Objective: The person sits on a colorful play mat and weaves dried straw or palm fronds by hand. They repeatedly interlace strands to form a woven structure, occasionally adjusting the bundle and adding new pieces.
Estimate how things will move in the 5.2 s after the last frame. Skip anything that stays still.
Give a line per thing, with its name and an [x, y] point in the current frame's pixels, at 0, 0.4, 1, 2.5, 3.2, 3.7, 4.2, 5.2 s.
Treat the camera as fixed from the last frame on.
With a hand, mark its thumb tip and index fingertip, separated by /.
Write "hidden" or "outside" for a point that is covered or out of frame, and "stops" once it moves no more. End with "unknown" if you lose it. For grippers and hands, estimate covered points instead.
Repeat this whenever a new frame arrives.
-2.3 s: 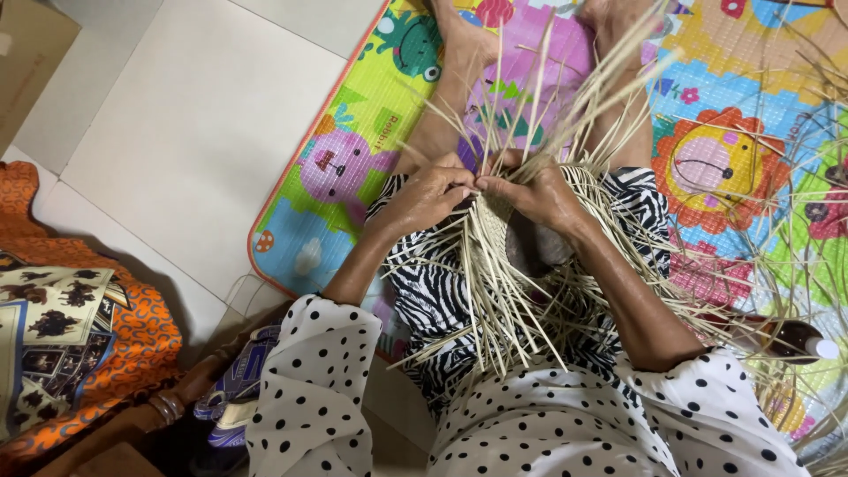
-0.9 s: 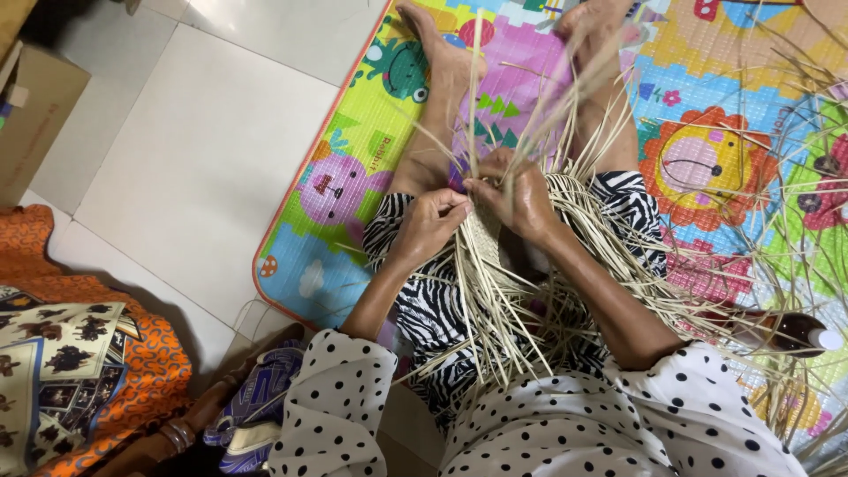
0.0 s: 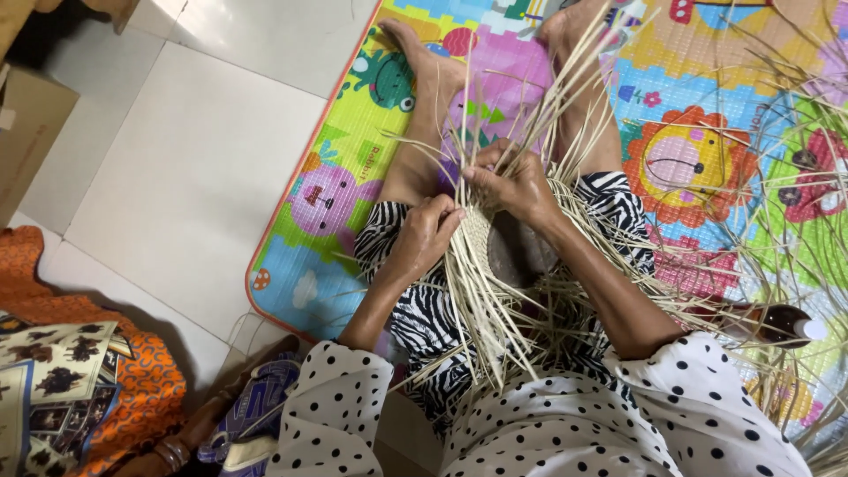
left hand: [461, 208]/[454, 222] [458, 206]/[459, 206] [466, 203]/[462, 209] [465, 186]/[456, 196] [472, 204]/[466, 211] [486, 203]/[471, 215] [483, 199]/[479, 198] [494, 195]/[461, 211]
right hand: [462, 177]/[471, 164] [464, 220]/[467, 213] [458, 196]/[473, 185] [472, 200]/[467, 193] [472, 208]/[479, 202] [478, 178]/[481, 178] [478, 215]/[498, 212] [486, 220]/[490, 214]

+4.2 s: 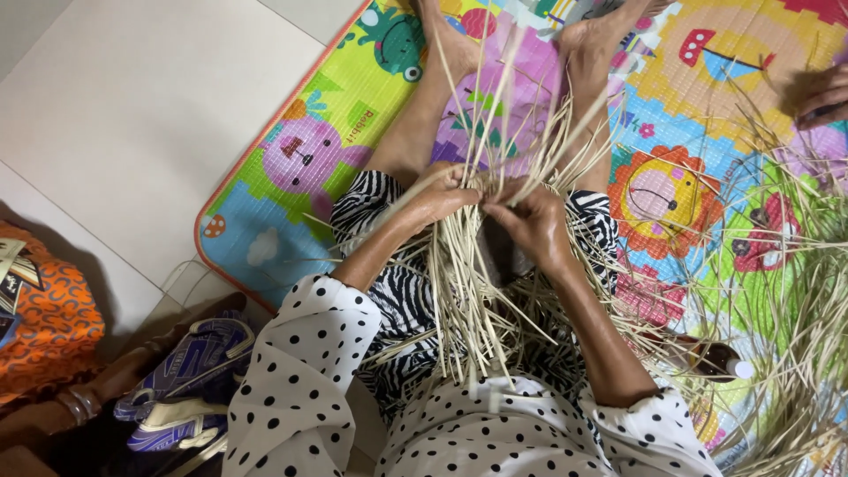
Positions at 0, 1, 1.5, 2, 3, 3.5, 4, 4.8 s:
partly woven straw basket on a dark round form: [493, 241] [498, 245] [503, 244] [499, 247] [501, 249] [504, 248] [510, 253] [500, 263]
left hand: [485, 191]/[478, 190] [497, 190]/[459, 200] [501, 211]/[470, 197] [484, 208]/[470, 196] [491, 205]/[466, 188] [497, 208]/[476, 188] [502, 218]/[482, 209] [484, 177]/[489, 167]
right hand: [477, 207]/[498, 208] [485, 214]/[491, 209] [515, 157]/[519, 153] [490, 202]/[497, 190] [512, 219]/[520, 212] [515, 230]/[521, 222] [586, 114]/[584, 127] [473, 240]/[448, 196]

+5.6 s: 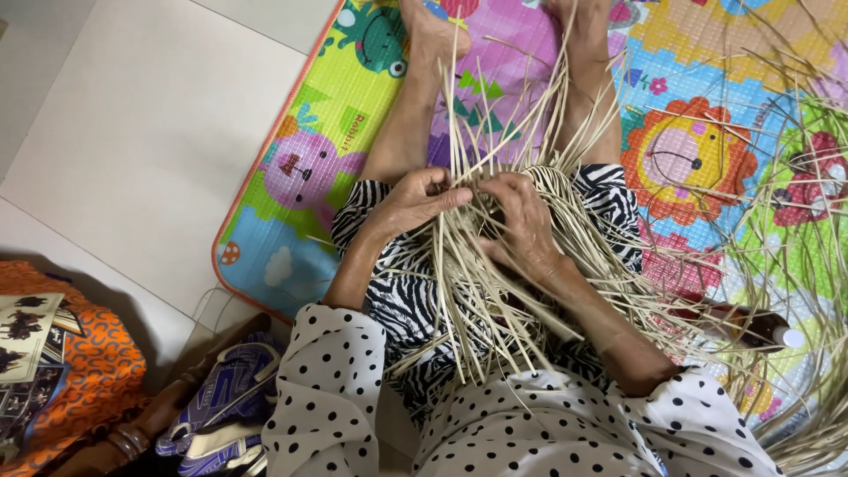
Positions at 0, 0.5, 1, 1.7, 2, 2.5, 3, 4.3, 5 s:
partly woven straw basket on a dark round form: [496, 238] [500, 237] [500, 238] [509, 227] [508, 233] [504, 243] [503, 246] [507, 237] [506, 248]
left hand: [474, 194]/[459, 200] [468, 175]/[463, 195] [475, 178]/[475, 198] [488, 182]/[455, 162] [503, 181]/[499, 179] [501, 191]/[497, 193] [487, 188]/[481, 194] [483, 216]/[460, 203] [489, 218]/[478, 211]
right hand: [474, 236]/[478, 181] [448, 157]/[466, 133] [477, 144]/[529, 110] [492, 227]/[491, 230] [522, 148]/[536, 150] [534, 115]/[535, 124] [534, 180]/[548, 177] [513, 369]/[474, 304] [497, 181]/[498, 178]

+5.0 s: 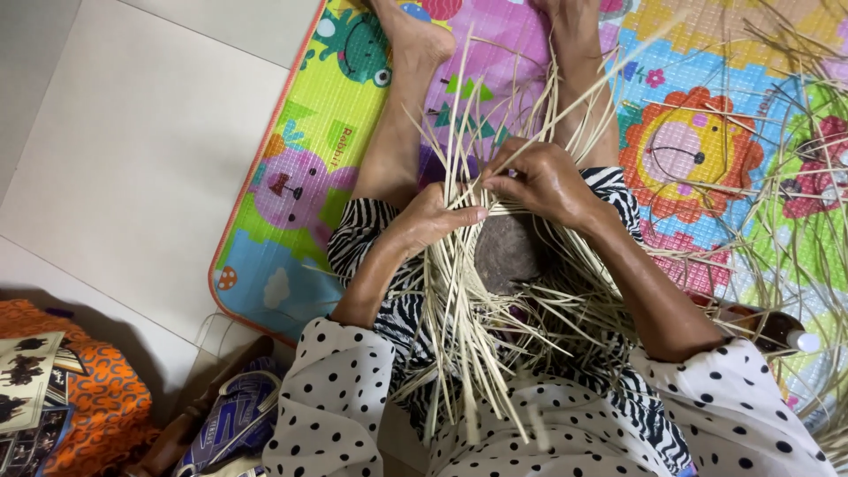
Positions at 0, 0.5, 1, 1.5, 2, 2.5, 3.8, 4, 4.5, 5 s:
partly woven straw basket on a dark round form: [498, 249] [494, 245] [494, 242] [495, 246] [498, 250] [493, 250] [509, 225] [511, 223] [513, 224] [520, 232]
left hand: [480, 219]/[469, 212] [477, 197]/[451, 185] [467, 205]/[466, 199] [478, 199]/[456, 194] [480, 216]/[475, 206] [483, 202]/[461, 204] [463, 185]/[455, 184] [460, 184]/[455, 183] [460, 192]/[461, 190] [457, 215]/[460, 208]
right hand: [483, 182]/[484, 179] [486, 116]/[492, 126] [502, 167]/[504, 157] [479, 203]/[485, 191] [498, 199]/[493, 189] [481, 194]/[482, 185] [396, 265]/[391, 249] [540, 204]/[556, 200] [534, 230]/[579, 190] [535, 220]/[569, 169]

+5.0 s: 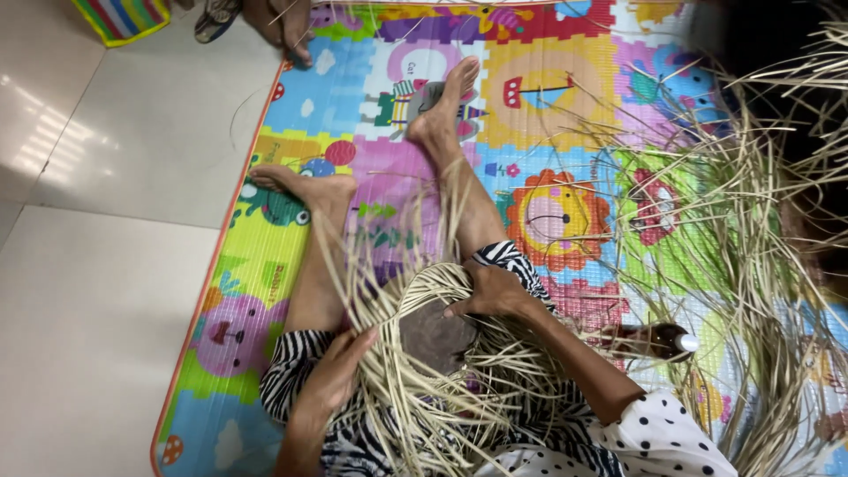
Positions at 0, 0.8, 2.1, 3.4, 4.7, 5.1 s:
partly woven straw basket on a dark round form: [429, 331] [428, 325] [374, 350] [362, 359] [368, 349] [361, 363]
left hand: [371, 332]/[379, 322] [373, 335]/[374, 318] [315, 429]/[324, 420] [349, 317]/[352, 321] [321, 340]/[301, 336] [322, 352]/[335, 352]
right hand: [444, 316]/[463, 265] [443, 303]/[463, 256] [481, 188]/[475, 186] [362, 304]/[356, 298] [359, 274]/[361, 270] [364, 234]/[367, 229]

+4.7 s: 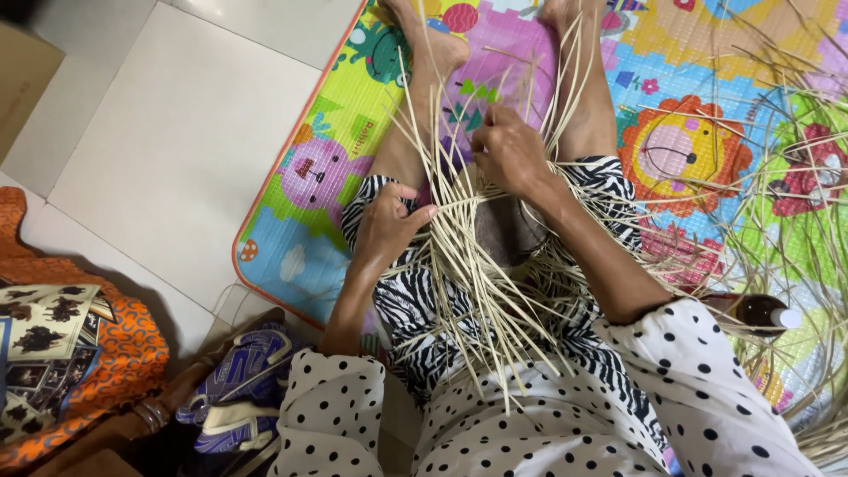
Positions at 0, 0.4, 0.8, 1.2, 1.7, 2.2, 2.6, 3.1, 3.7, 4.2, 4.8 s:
partly woven straw basket on a dark round form: [493, 231] [485, 241] [469, 236] [459, 242] [464, 238] [466, 242] [470, 242] [477, 240] [475, 235] [475, 227] [474, 223]
left hand: [435, 211]/[413, 203] [432, 224]/[439, 229] [428, 221]/[434, 224] [431, 229]/[430, 230] [433, 226]/[435, 225] [431, 234]/[441, 223] [426, 226]/[435, 218] [431, 221]/[436, 213] [440, 213]/[440, 194] [435, 209]/[428, 194] [437, 191]/[435, 180]
right hand: [477, 163]/[481, 158] [499, 120]/[505, 115] [480, 249]/[484, 207] [451, 224]/[446, 214] [443, 235]/[443, 228] [438, 237]/[440, 228] [445, 234]/[442, 218] [444, 237]/[444, 223] [461, 228]/[454, 218] [474, 235]/[465, 191] [435, 196]/[436, 180]

